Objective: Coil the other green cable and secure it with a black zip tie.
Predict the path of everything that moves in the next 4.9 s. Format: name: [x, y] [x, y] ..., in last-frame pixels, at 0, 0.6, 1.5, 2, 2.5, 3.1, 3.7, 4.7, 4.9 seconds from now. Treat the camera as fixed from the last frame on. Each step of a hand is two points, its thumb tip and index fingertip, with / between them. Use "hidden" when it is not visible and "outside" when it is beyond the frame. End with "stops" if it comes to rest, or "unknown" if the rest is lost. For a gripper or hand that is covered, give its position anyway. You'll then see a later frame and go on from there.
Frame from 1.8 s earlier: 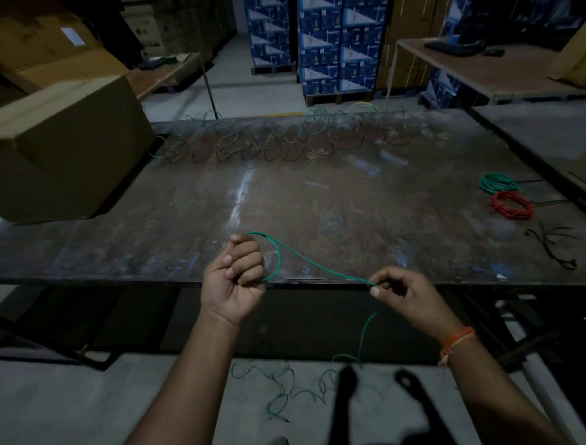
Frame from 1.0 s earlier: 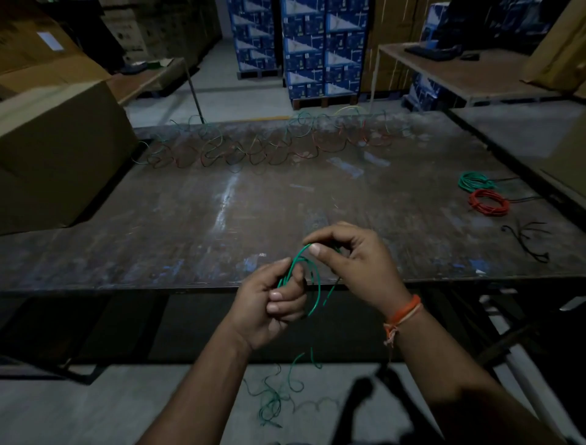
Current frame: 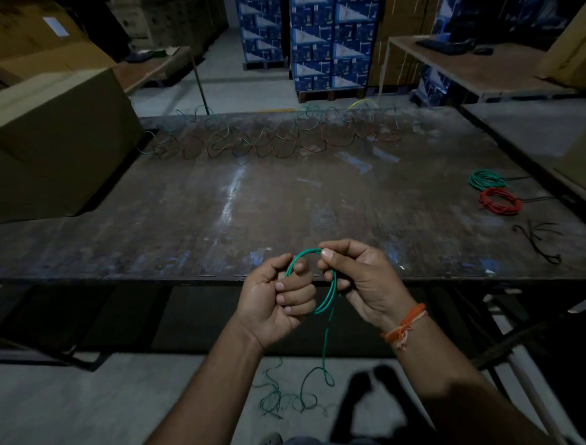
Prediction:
green cable: [331, 283] [277, 245] [310, 266] [330, 278] [319, 284] [292, 258] [280, 258] [315, 278] [311, 280]
left hand: [297, 259]/[304, 269] [250, 239]/[251, 236] [312, 257]/[320, 273] [304, 256]/[311, 262] [296, 258]/[301, 275] [265, 252]/[265, 252] [259, 242]/[271, 244] [283, 252]/[284, 261] [281, 256]/[282, 264]
right hand: [324, 255]/[320, 249] [361, 290]/[363, 285] [322, 259]/[319, 256] [318, 257]/[306, 249] [324, 257]/[322, 267] [341, 279]/[342, 279] [314, 305]/[312, 307] [307, 254]/[306, 268] [310, 254]/[309, 264]

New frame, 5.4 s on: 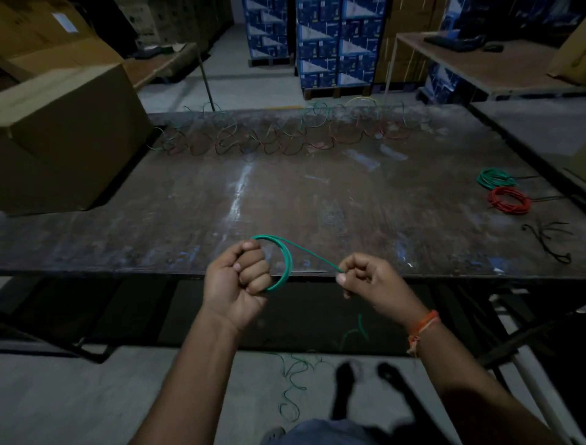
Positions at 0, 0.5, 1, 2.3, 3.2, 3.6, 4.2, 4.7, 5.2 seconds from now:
green cable: [286, 255] [273, 255] [313, 282] [270, 249] [307, 273] [285, 264] [271, 238] [308, 224] [289, 201]
left hand: [254, 245]/[249, 248] [245, 240]/[251, 245] [294, 258]/[299, 273] [242, 240]/[238, 242] [285, 257]/[294, 271] [263, 251]/[261, 263] [260, 233]/[275, 238] [290, 201]/[288, 209] [264, 196]/[259, 197]
right hand: [339, 276]/[342, 276] [322, 294]/[316, 294] [306, 252]/[303, 250] [351, 291]/[351, 292] [305, 251]/[304, 244] [288, 271]/[279, 244] [280, 237]/[270, 224] [307, 213]/[296, 206] [356, 246]/[359, 242]

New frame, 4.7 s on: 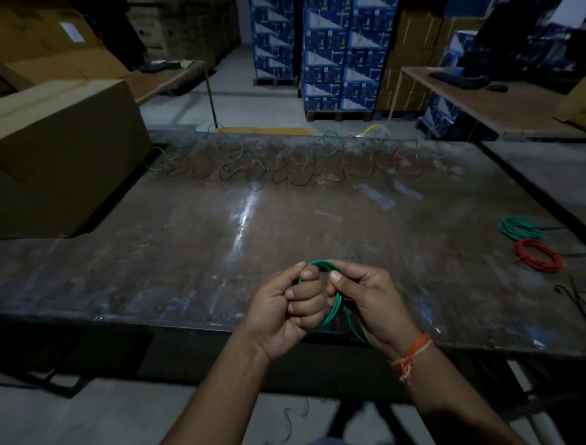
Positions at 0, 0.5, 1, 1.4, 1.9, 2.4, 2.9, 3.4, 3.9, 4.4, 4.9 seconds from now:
green cable: [334, 294] [307, 255] [297, 282] [331, 280] [338, 289] [369, 322] [299, 291] [318, 321] [366, 327] [365, 334] [381, 353]
left hand: [314, 265]/[313, 276] [279, 249]/[275, 253] [283, 252]/[294, 262] [328, 276]/[332, 289] [323, 279]/[330, 298] [341, 284]/[342, 299] [269, 275]/[272, 282] [308, 287]/[321, 305] [341, 303]/[353, 328] [346, 301]/[358, 324] [362, 316]/[366, 331]
right hand: [331, 277]/[317, 265] [382, 311]/[385, 307] [365, 299]/[365, 300] [341, 267]/[336, 265] [351, 277]/[341, 296] [364, 284]/[358, 309] [384, 340]/[383, 341] [344, 340]/[336, 334] [363, 292]/[352, 287] [374, 297]/[361, 320] [378, 303]/[373, 329]

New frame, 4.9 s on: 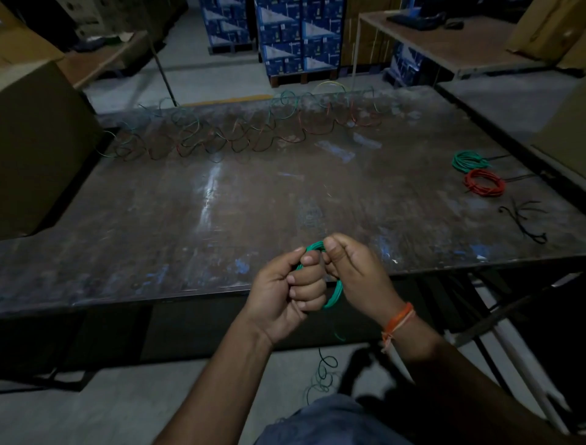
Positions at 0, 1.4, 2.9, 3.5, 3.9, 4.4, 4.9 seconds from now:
green cable: [330, 280] [311, 267] [261, 251] [283, 263] [315, 266] [315, 271] [273, 246]
left hand: [310, 251]/[312, 262] [275, 247]/[275, 258] [231, 242]/[230, 243] [276, 245]/[297, 259] [289, 246]/[300, 261] [293, 236]/[302, 253] [241, 235]/[236, 243]
right hand: [325, 239]/[323, 262] [332, 351]/[336, 364] [341, 284]/[337, 284] [306, 272]/[291, 268] [308, 229]/[301, 239] [312, 224]/[311, 253] [330, 271]/[334, 271]

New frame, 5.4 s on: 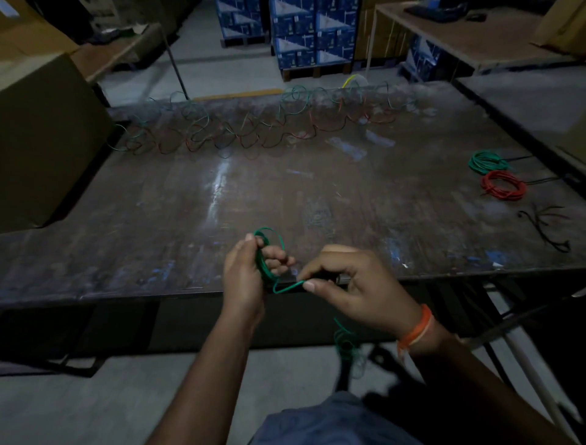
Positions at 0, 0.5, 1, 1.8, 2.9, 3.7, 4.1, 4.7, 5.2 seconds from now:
green cable: [265, 261] [307, 264] [317, 265] [256, 241] [318, 264] [305, 247] [273, 248] [292, 259] [316, 271]
left hand: [251, 236]/[264, 244] [284, 246]/[293, 261] [286, 242]/[288, 256] [219, 235]/[219, 240] [291, 232]/[300, 253] [261, 233]/[268, 247] [234, 234]/[245, 243] [287, 247]/[292, 273] [285, 245]/[290, 273]
right hand: [307, 280]/[302, 279] [307, 240]/[298, 234] [310, 246]/[298, 251] [347, 270]/[346, 268] [312, 225]/[307, 252] [320, 257]/[323, 261] [338, 285]/[338, 284] [303, 274]/[299, 273] [312, 245]/[299, 250]

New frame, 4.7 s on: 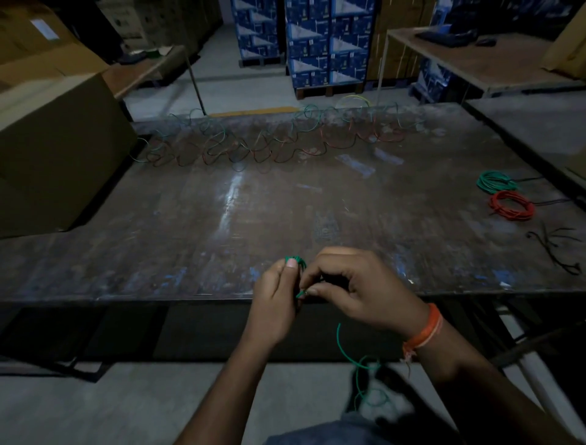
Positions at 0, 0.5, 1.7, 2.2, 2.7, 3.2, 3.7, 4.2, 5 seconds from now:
green cable: [299, 269] [321, 282] [281, 260] [295, 270] [307, 268] [322, 334] [314, 339] [260, 266] [272, 265]
left hand: [294, 257]/[299, 283] [293, 255]/[297, 282] [245, 251]/[246, 255] [282, 258]/[295, 278] [312, 266]/[303, 288] [328, 304]/[314, 328] [301, 306]/[292, 328] [219, 243]/[219, 257] [239, 241]/[236, 253]
right hand: [309, 284]/[305, 282] [318, 256]/[306, 261] [347, 305]/[349, 311] [314, 311]/[315, 313] [339, 270]/[341, 272] [368, 341]/[365, 356] [350, 331]/[349, 344] [357, 337]/[362, 341] [362, 353]/[360, 344]

